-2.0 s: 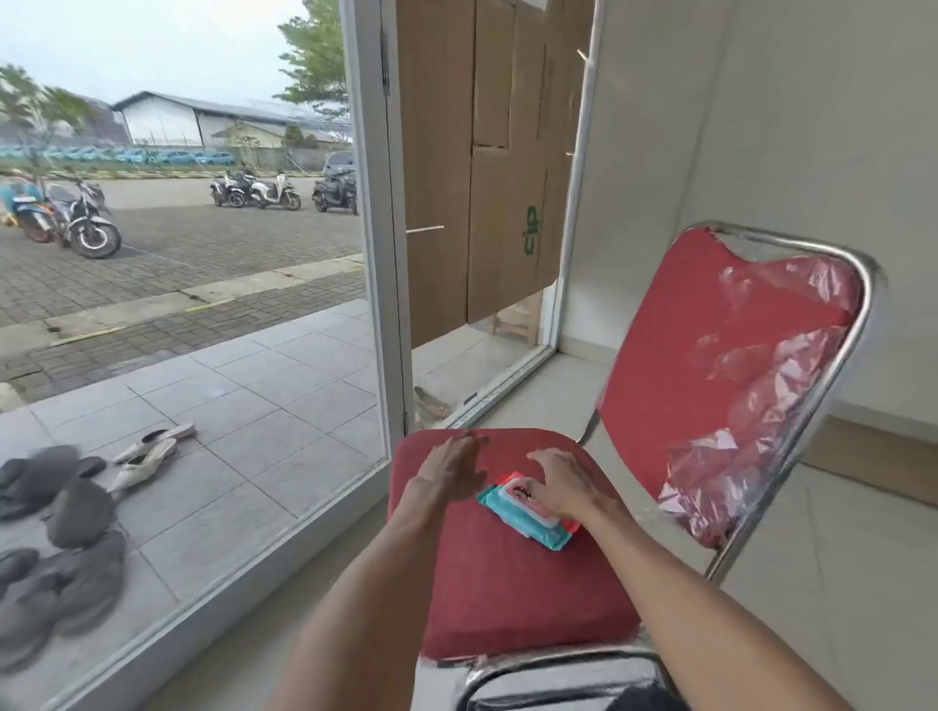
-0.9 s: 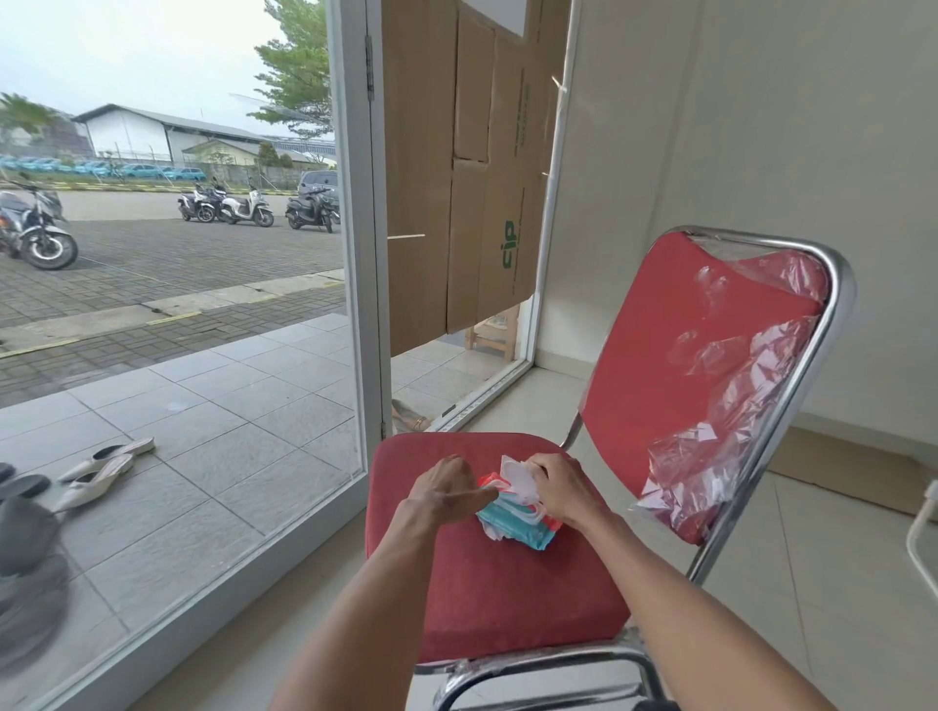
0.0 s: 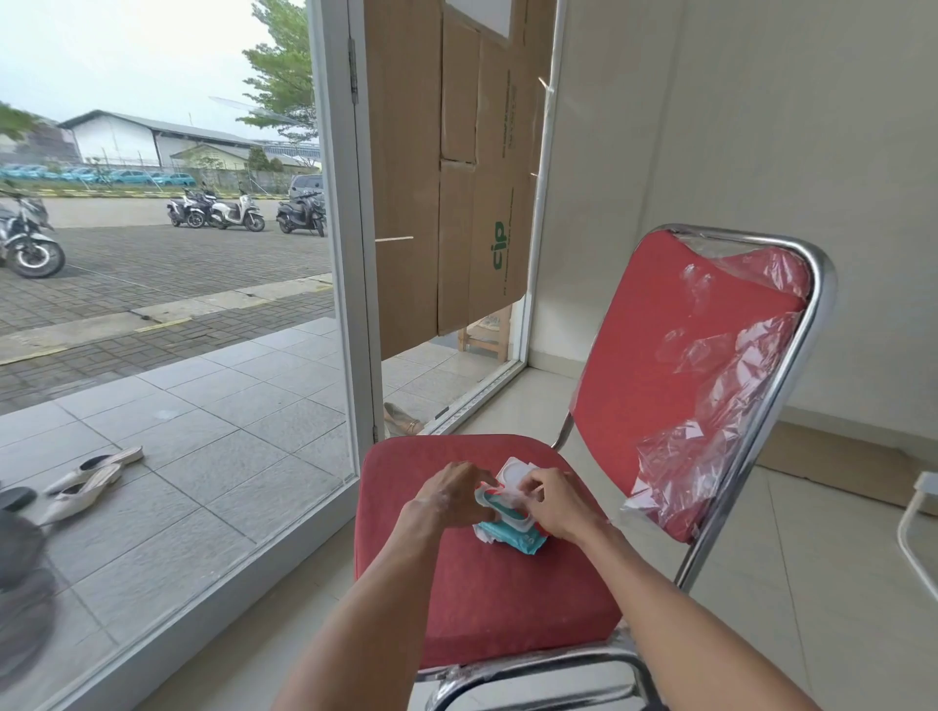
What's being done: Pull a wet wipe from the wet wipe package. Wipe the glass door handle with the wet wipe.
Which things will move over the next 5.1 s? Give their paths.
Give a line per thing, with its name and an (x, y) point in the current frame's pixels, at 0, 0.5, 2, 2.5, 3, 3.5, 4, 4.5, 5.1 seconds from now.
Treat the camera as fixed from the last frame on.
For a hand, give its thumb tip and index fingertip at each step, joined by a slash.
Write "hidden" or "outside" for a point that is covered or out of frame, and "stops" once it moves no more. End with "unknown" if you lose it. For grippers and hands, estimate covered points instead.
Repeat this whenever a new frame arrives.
white wet wipe: (516, 500) (545, 456) (516, 370) outside outside hidden hidden hidden hidden
left hand: (494, 517)/(497, 482) (492, 516)/(497, 495) (471, 380)/(483, 352) outside outside unknown
right hand: (517, 501)/(518, 499) (564, 448)/(560, 450) (534, 356)/(535, 363) outside outside unknown

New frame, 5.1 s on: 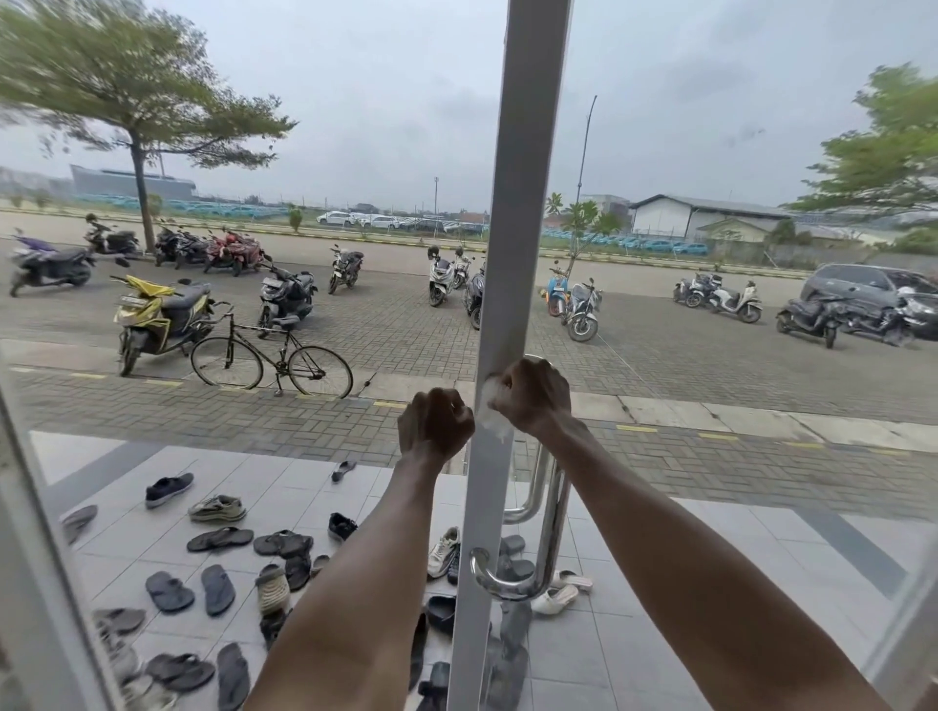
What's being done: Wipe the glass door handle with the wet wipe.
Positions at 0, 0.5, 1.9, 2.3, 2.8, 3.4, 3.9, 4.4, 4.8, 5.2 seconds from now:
white wet wipe: (495, 399) (491, 400) (508, 414) (501, 425) (518, 414) (538, 412) (556, 463) (559, 476) (552, 421) (559, 466)
left hand: (457, 412)/(463, 414) (449, 406)/(471, 392) (467, 403)/(485, 362) (466, 404)/(487, 362) (477, 413)/(507, 385) (496, 412)/(508, 384) stops
right hand: (499, 390)/(516, 406) (500, 395)/(498, 403) (512, 410)/(507, 388) (508, 399)/(505, 394) (524, 418)/(526, 392) (545, 417)/(552, 404) (578, 467)/(574, 463) (572, 492)/(569, 474) (548, 422)/(556, 414) (580, 466)/(568, 464)

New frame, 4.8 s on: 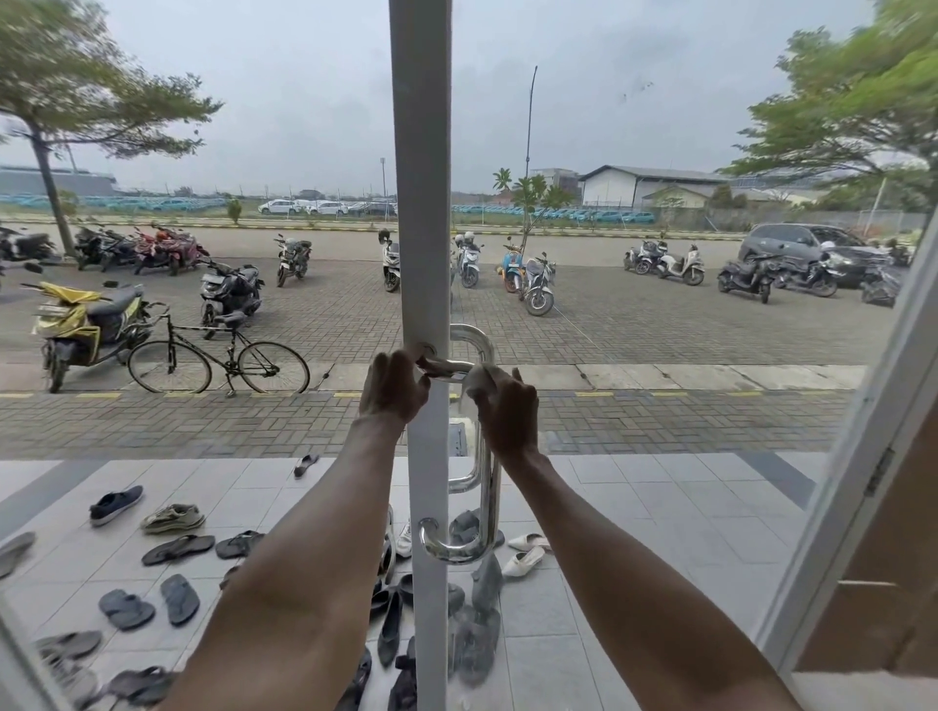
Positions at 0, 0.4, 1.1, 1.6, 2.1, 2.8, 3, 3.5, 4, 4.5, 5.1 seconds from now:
white wet wipe: (475, 384) (487, 427) (488, 431) (488, 484) (486, 445) (484, 468) (487, 507) (482, 486) (482, 468) (481, 526) (480, 510)
left hand: (424, 380)/(432, 352) (423, 381)/(432, 356) (426, 379)/(432, 353) (425, 378)/(431, 353) (426, 380)/(428, 354) (425, 384)/(418, 350) (425, 382)/(417, 350) (420, 423)/(420, 384) (404, 481)/(421, 421) (421, 506)/(423, 441) (423, 562)/(441, 512)
right hand: (471, 385)/(479, 377) (506, 425)/(495, 425) (503, 428)/(492, 430) (505, 491)/(491, 484) (503, 438)/(492, 439) (497, 456)/(493, 458) (504, 506)/(493, 502) (495, 479)/(492, 477) (495, 454)/(496, 453) (502, 520)/(492, 516) (501, 505)/(492, 501)

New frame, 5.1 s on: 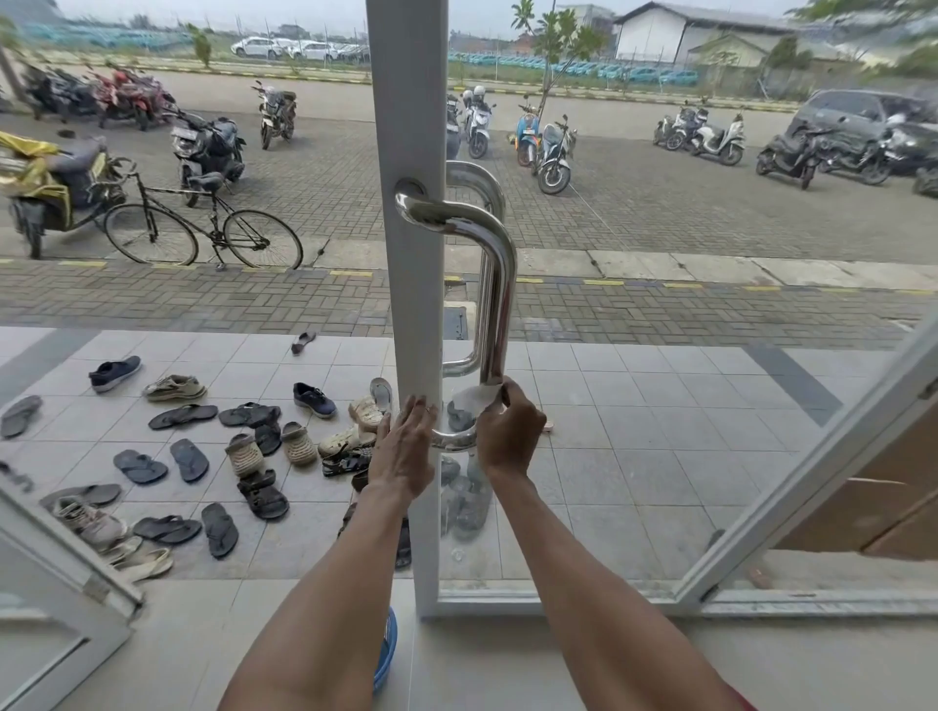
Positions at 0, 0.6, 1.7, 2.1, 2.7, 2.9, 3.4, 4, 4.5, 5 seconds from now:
white wet wipe: (478, 397) (473, 432) (445, 430) (426, 429) (429, 434) (430, 436) (426, 430) (420, 420) (432, 463) (427, 457)
left hand: (411, 449)/(433, 396) (457, 476)/(470, 450) (434, 444)/(447, 451) (431, 455)/(443, 432) (415, 463)/(424, 403) (432, 484)/(455, 432) (430, 474)/(444, 418) (422, 456)/(429, 409) (409, 408)/(423, 420) (383, 417)/(428, 430)
right hand: (504, 393)/(493, 387) (490, 426)/(492, 416) (501, 398)/(499, 372) (492, 390)/(494, 373) (491, 381)/(493, 372) (490, 380)/(492, 372) (480, 383)/(494, 370) stops

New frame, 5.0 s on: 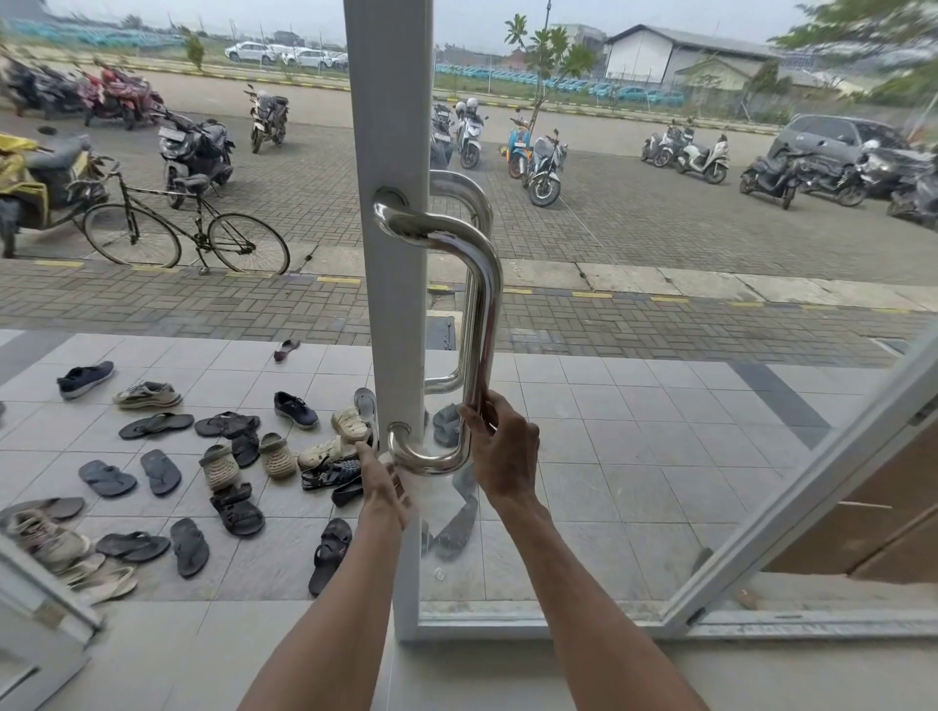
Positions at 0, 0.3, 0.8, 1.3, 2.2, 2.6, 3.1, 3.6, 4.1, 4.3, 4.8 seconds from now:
white wet wipe: (406, 481) (397, 469) (383, 465) (394, 464) (372, 447) (444, 482) (443, 489) (394, 478) (407, 478) (397, 462) (396, 438)
left hand: (359, 438)/(408, 451) (354, 432)/(411, 450) (368, 460)/(400, 458) (420, 462)/(411, 461) (366, 453)/(381, 440) (420, 473)/(441, 478) (422, 491)/(441, 478) (400, 484)/(419, 482) (483, 505)/(441, 460) (450, 499)/(410, 448) (411, 492)/(414, 429)

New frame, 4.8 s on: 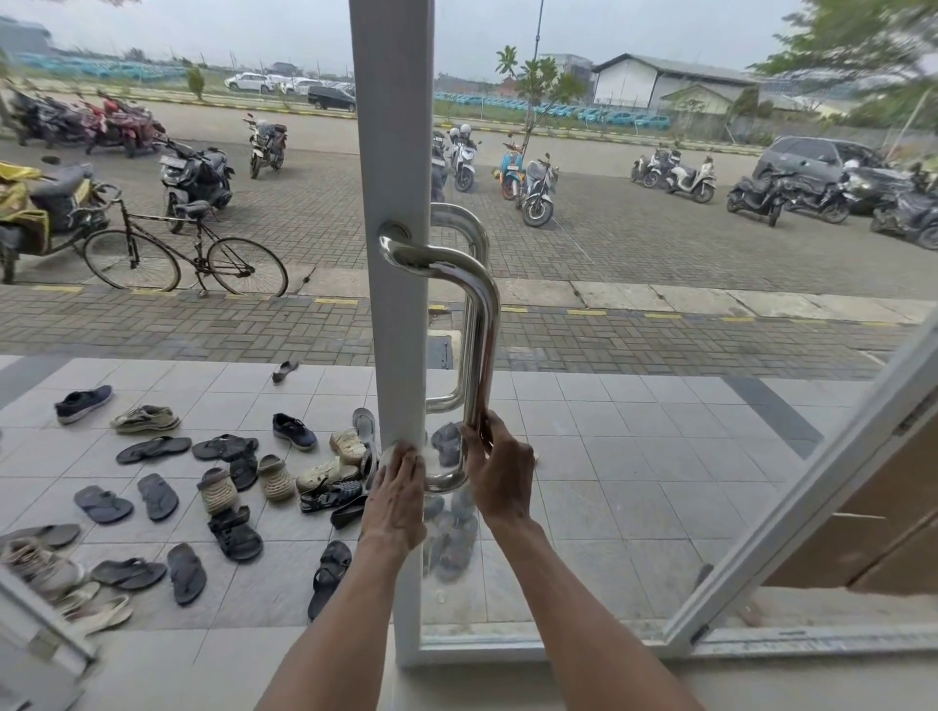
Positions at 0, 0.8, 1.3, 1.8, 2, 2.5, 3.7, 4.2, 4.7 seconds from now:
white wet wipe: (399, 457) (404, 454) (400, 455) (404, 456) (406, 463) (404, 452) (419, 463) (428, 463) (446, 458)
left hand: (413, 510)/(415, 448) (428, 459)/(414, 472) (441, 470)/(428, 484) (439, 469)/(422, 480) (435, 470)/(424, 495) (419, 462)/(418, 446) (411, 448)/(413, 463) (414, 458)/(412, 470) (457, 462)/(466, 478)

